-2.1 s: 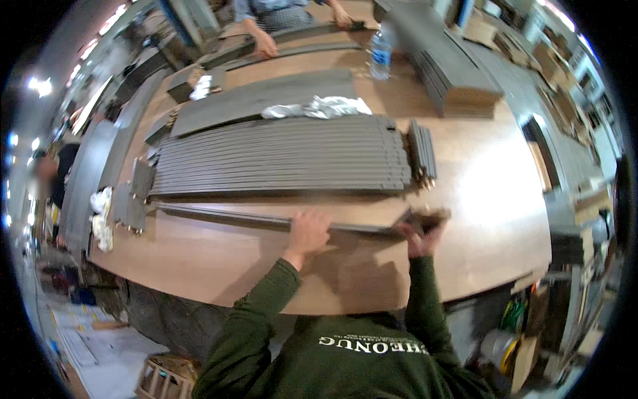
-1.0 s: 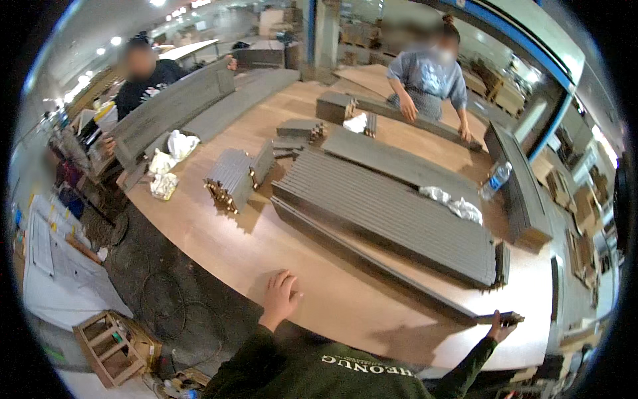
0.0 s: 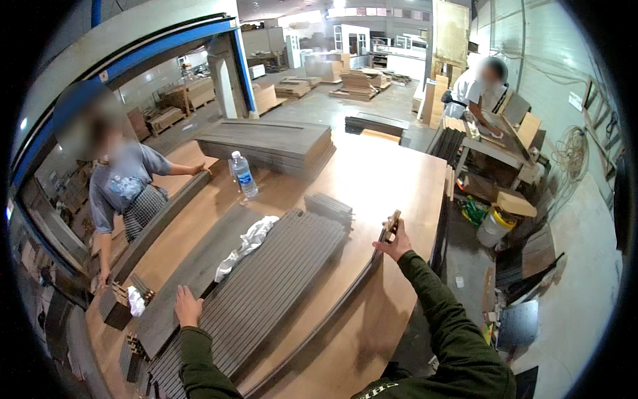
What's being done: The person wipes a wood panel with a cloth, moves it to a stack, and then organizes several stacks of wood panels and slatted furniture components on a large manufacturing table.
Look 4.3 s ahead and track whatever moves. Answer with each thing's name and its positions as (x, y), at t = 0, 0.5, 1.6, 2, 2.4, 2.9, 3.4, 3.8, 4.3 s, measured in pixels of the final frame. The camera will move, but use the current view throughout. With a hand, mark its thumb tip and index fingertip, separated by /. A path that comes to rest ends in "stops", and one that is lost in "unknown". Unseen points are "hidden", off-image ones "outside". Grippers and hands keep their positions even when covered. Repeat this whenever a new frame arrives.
long grey grooved rail: (329, 320) (322, 329) (309, 336) (313, 335) (320, 330) (317, 326) (322, 327) (313, 340) (302, 348)
wide thin grey panel: (194, 271) (196, 275) (189, 278) (195, 279) (199, 296) (195, 295) (199, 287) (199, 292) (171, 315)
left hand: (197, 300)/(185, 287) (194, 304)/(187, 302) (197, 296)/(196, 295) (172, 286)/(170, 287) (216, 332)/(202, 318) (189, 339)/(160, 325) (193, 339)/(168, 327) (189, 341)/(164, 331) (157, 353)/(151, 366)

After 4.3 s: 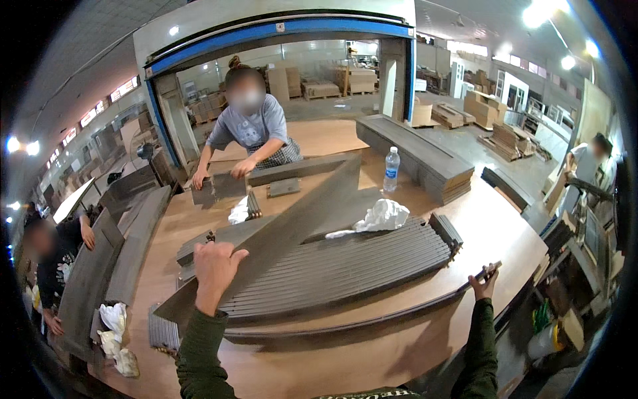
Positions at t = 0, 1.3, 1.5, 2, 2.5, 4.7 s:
long grey grooved rail: (354, 328) (396, 319) (396, 319) (396, 319) (396, 319) (369, 320)
short grey end piece with dowels: (485, 273) (481, 270) (482, 269) (479, 272) (476, 275) (500, 252)
wide thin grey panel: (279, 234) (398, 302) (401, 303) (400, 305) (392, 306) (392, 303)
left hand: (246, 253)/(229, 259) (325, 310)/(301, 313) (324, 315)/(300, 316) (328, 311)/(306, 312) (333, 317)/(317, 317) (305, 333)/(287, 337)
right hand: (469, 278)/(493, 264) (476, 272)/(483, 252) (476, 271)/(483, 251) (479, 255)/(478, 254) (481, 260)/(482, 257) (507, 232)/(510, 226)

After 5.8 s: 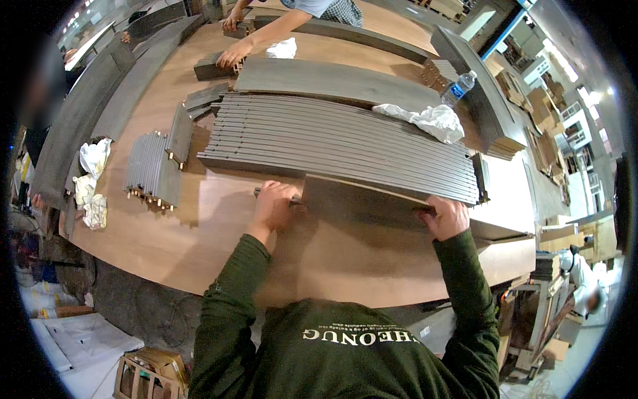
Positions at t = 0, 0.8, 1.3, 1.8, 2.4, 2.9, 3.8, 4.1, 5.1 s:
long grey grooved rail: (384, 224) (381, 218) (405, 233) stops
wide thin grey panel: (399, 207) (400, 208) (412, 210) (415, 214) (416, 218) (428, 224) (421, 214) stops
short grey end piece with dowels: (179, 133) (179, 133) (179, 133) (191, 128) (325, 246) (363, 329) (235, 170) (306, 175) (312, 184)
left hand: (301, 210)/(298, 197) (283, 200)/(284, 182) (187, 163)/(177, 165) (190, 124)/(183, 127) (296, 262)/(286, 222) (351, 318)/(367, 317) (213, 154)/(211, 145) (287, 154)/(286, 152) (311, 185)/(313, 171)
right hand: (422, 215)/(430, 207) (416, 214)/(425, 208) (441, 216)/(452, 209) (439, 218)/(449, 211) (438, 217)/(449, 210) (422, 213)/(429, 209) (432, 213)/(441, 204) (438, 217)/(445, 207) (439, 217)/(446, 205)

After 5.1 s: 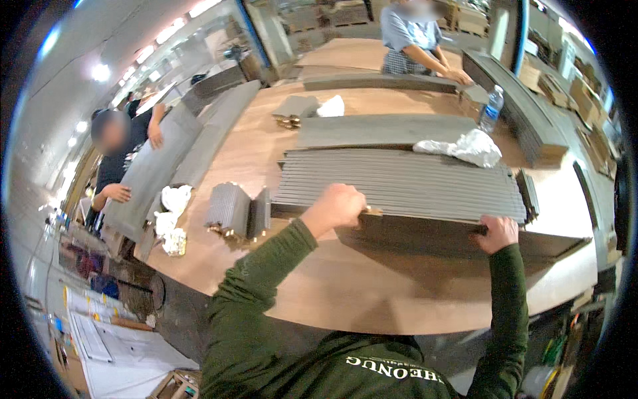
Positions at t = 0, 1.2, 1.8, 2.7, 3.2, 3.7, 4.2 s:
long grey grooved rail: (429, 250) (439, 273) (436, 298) (491, 284) stops
short grey end piece with dowels: (568, 246) (565, 239) (566, 249) (588, 249) stops
wide thin grey panel: (459, 236) (454, 268) (471, 291) (472, 239) (468, 232) stops
short grey end piece with dowels: (357, 221) (349, 255) (368, 279) (354, 263) stops
long grey grooved rail: (399, 216) (399, 216) (396, 235) (476, 169) (510, 183) (515, 187) (506, 200)
left hand: (354, 221)/(355, 210) (356, 254)/(358, 246) (370, 246)/(369, 232) (394, 202)/(412, 159) (468, 203)/(494, 166) (473, 214)/(499, 176) (471, 238)/(499, 193)
right hand: (477, 238)/(482, 226) (480, 252)/(486, 247) (493, 267)/(496, 264) (469, 250)/(475, 240) (458, 252)/(468, 237) (462, 251)/(469, 239) (445, 249)/(450, 227)

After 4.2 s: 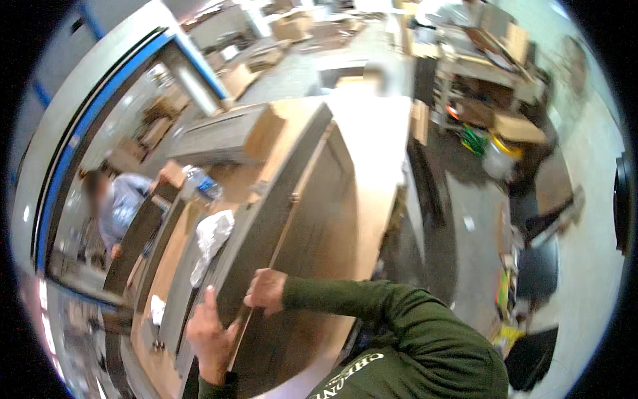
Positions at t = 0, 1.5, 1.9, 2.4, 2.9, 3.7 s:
long grey grooved rail: (337, 269) (337, 269) (337, 269) (337, 269) (337, 269) (302, 306)
short grey end piece with dowels: (341, 150) (341, 150) (341, 150) (341, 150) (341, 150) (274, 305)
wide thin grey panel: (307, 249) (317, 273) (317, 273) (317, 273) (317, 273) (295, 261)
long grey grooved rail: (259, 234) (268, 287) (280, 236) (280, 253) (271, 289) (239, 311)
left hand: (240, 318)/(207, 287) (271, 305)/(239, 294) (266, 341)/(236, 336) (272, 340)/(244, 337) (278, 310)/(253, 303) (236, 372)/(214, 371)
right hand: (270, 312)/(254, 301) (364, 101)/(356, 95) (321, 111)/(318, 110) (310, 121)/(313, 121) (321, 111)/(334, 113) (249, 348)/(229, 329)

